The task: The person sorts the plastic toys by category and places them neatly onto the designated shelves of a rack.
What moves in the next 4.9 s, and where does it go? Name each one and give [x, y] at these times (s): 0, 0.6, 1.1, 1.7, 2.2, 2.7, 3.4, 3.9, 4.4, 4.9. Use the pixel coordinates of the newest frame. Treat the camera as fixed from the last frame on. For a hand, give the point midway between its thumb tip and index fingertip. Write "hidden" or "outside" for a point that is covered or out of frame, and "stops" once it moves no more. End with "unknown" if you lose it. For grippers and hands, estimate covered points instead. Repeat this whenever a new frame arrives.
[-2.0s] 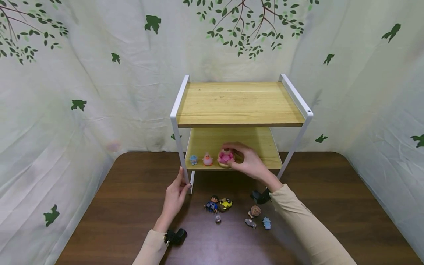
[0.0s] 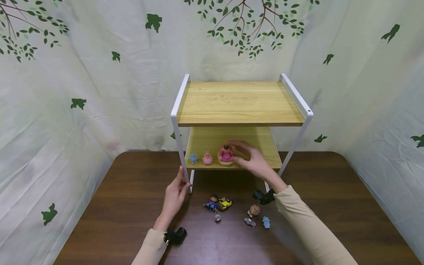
right hand: [224, 151] [230, 156] [232, 166] [229, 179] [225, 187] [221, 197] [219, 200] [218, 201] stops

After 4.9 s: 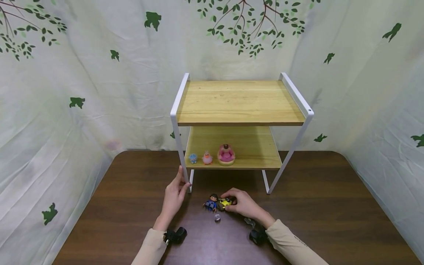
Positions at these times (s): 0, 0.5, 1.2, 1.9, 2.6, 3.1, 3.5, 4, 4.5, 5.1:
yellow minion figure: [226, 202] [227, 202] [228, 199] [230, 199] [232, 196] [234, 193] [235, 190] [240, 182] [243, 176] [246, 167]
right hand: [217, 203] [217, 202] [219, 199] [221, 195] [224, 192] [226, 189] [228, 185] [234, 178] [237, 171] [240, 163]

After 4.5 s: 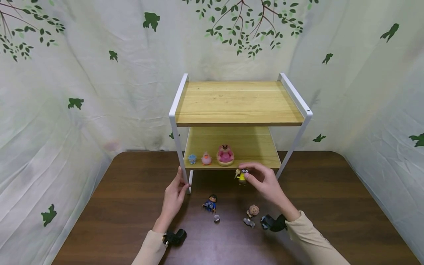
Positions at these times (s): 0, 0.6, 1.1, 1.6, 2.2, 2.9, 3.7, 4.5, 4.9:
yellow minion figure: [242, 176] [245, 167] [247, 160] [247, 157] stops
right hand: [236, 171] [240, 163] [240, 157] [240, 155] [239, 151] [238, 153] [246, 153] [251, 163] [248, 170]

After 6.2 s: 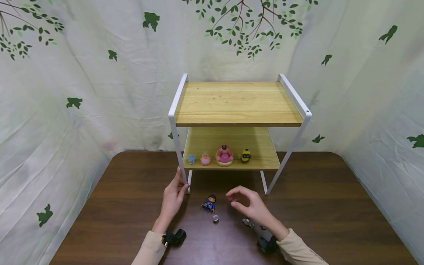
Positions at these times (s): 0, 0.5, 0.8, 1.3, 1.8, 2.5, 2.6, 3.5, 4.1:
small gray round-headed figure: [215, 219] [215, 219] [215, 219] [215, 219] [215, 219] [213, 218] [213, 217] [219, 211] [228, 201]
right hand: [223, 199] [215, 212] [211, 216] [209, 220] [208, 220] [205, 217] [205, 217] [212, 208] [219, 198]

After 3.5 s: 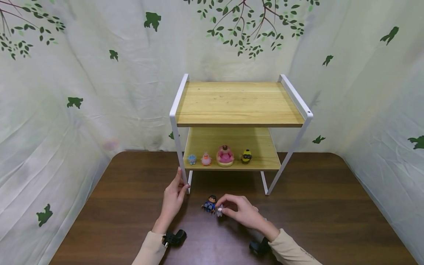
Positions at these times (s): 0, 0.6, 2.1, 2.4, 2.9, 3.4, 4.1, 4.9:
small gray round-headed figure: [220, 211] [228, 202] [253, 177] [255, 171] [259, 163] [261, 159] stops
right hand: [212, 208] [220, 199] [245, 174] [249, 168] [252, 161] [253, 156] stops

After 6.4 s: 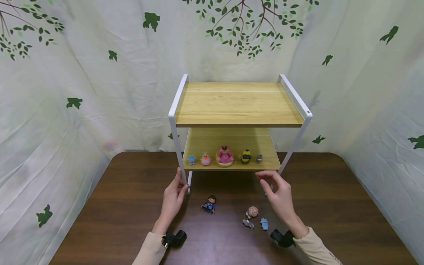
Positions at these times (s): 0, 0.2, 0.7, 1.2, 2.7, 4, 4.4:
peach pig figure in white: [252, 212] [252, 212] [252, 212] [252, 212] [252, 212] [246, 202] [244, 199]
right hand: [253, 177] [252, 180] [248, 187] [245, 195] [242, 210] [236, 200] [233, 197]

